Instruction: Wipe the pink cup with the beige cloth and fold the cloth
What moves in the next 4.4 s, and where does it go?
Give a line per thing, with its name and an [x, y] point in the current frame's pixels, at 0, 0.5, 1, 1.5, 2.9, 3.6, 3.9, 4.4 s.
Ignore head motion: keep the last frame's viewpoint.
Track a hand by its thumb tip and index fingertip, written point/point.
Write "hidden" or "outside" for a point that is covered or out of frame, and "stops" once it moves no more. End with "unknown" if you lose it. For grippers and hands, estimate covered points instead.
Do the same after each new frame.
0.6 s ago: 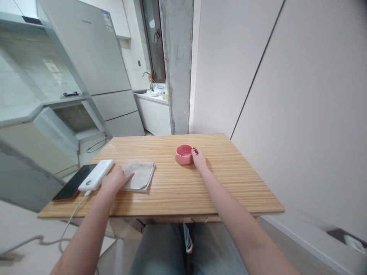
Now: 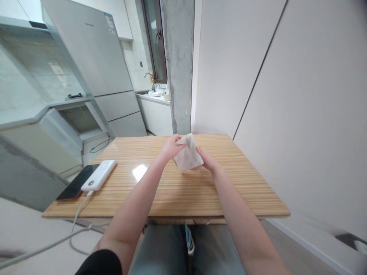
pink cup: [186, 155] [186, 155] [181, 155] [178, 148] stops
beige cloth: [188, 154] [197, 141] [185, 151] [188, 151] [188, 153] stops
left hand: [186, 146]/[183, 143] [178, 152]/[180, 153] [180, 151]/[180, 147] [182, 154]/[177, 148] [183, 152]/[171, 143] [180, 151]/[175, 146] [181, 151]/[172, 143] [182, 152]/[171, 142]
right hand: [190, 149]/[185, 150] [197, 150]/[195, 150] [184, 161]/[182, 158] [185, 158]/[182, 154] [185, 159]/[181, 157] stops

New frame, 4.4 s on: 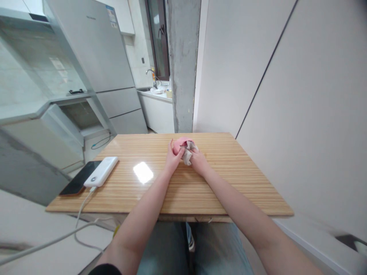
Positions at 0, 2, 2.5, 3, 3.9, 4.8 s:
beige cloth: [190, 152] [185, 150] [184, 146] [195, 143] [191, 147] [191, 145]
left hand: [185, 150]/[174, 140] [177, 148]/[177, 146] unknown
right hand: [186, 158]/[183, 155] [187, 157]/[185, 153] [190, 152]/[192, 151] [197, 151]/[196, 145] [193, 156]/[187, 151] [192, 155]/[187, 147]

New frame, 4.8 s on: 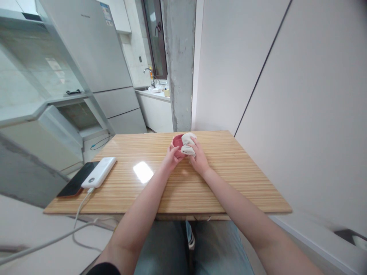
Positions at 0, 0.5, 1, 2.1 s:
pink cup: [179, 145] [180, 148] [186, 153] [186, 155]
left hand: [181, 147]/[178, 142] [179, 145]/[181, 142] [182, 147]/[182, 146] [185, 150]/[186, 146]
right hand: [190, 154]/[185, 146] [190, 154]/[186, 147] [196, 148]/[191, 146] [193, 153]/[189, 148]

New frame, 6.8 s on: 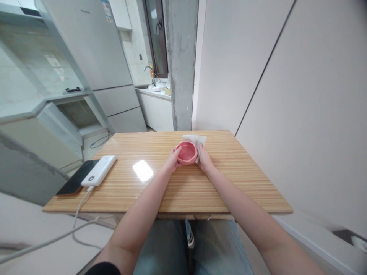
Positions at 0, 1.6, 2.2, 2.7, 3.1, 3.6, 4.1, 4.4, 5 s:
pink cup: [187, 153] [184, 151] [183, 149] [186, 147] [224, 140] [228, 145] stops
beige cloth: [196, 142] [196, 148] [196, 150] [202, 149] [195, 150] [193, 154] [194, 156] [194, 158] [185, 155]
left hand: [181, 146]/[181, 146] [178, 145]/[179, 145] [175, 143]/[179, 143] [177, 142]/[181, 141] [188, 161]/[191, 155] [186, 163]/[187, 163] [191, 166]/[190, 164] [187, 151]/[185, 153] [161, 149]/[160, 150]
right hand: [199, 143]/[194, 143] [195, 146]/[191, 145] [196, 144]/[192, 145] [193, 147]/[196, 137] [229, 140]/[232, 135] [232, 142]/[237, 140] unknown

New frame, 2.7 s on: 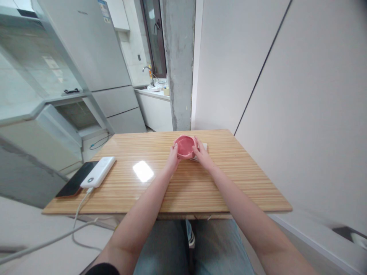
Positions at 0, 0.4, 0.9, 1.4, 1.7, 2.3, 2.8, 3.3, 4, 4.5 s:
pink cup: [185, 147] [223, 140] [227, 144] stops
beige cloth: [202, 149] [195, 150] [193, 154] [194, 156] [194, 158] [185, 155] [186, 154] [186, 155] [185, 154] [179, 153]
left hand: [176, 143]/[180, 142] [188, 161]/[191, 155] [186, 163]/[187, 163] [190, 166]/[190, 164] [187, 151]/[185, 154] [161, 149]/[160, 151] [165, 152]/[167, 155] [169, 152]/[168, 155] [162, 150]/[160, 150] [158, 148]/[156, 146]
right hand: [193, 147]/[195, 137] [228, 140]/[231, 135] [232, 141]/[236, 139] unknown

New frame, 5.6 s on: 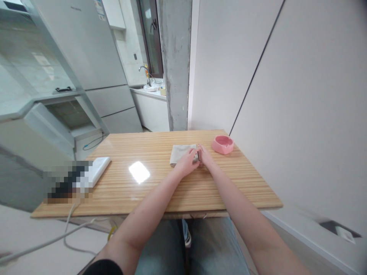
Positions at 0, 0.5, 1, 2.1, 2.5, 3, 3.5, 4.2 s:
pink cup: [223, 144] [223, 144] [223, 144] [223, 144] [223, 144] [223, 144] [224, 143] [173, 148]
beige cloth: [183, 154] [187, 157] [188, 158] [240, 170] stops
left hand: [199, 161]/[201, 151] [177, 153]/[175, 150] [175, 156]/[174, 147] [181, 155]/[184, 152] [182, 159]/[186, 155] [183, 160]/[186, 158] [185, 159]/[186, 160] [175, 157]/[174, 154]
right hand: [197, 149]/[194, 145] [194, 152]/[195, 145] [198, 152]/[197, 148] [186, 154]/[181, 146] [182, 156]/[176, 152] [184, 156]/[178, 151] [216, 145]/[218, 144] [183, 153]/[183, 146]

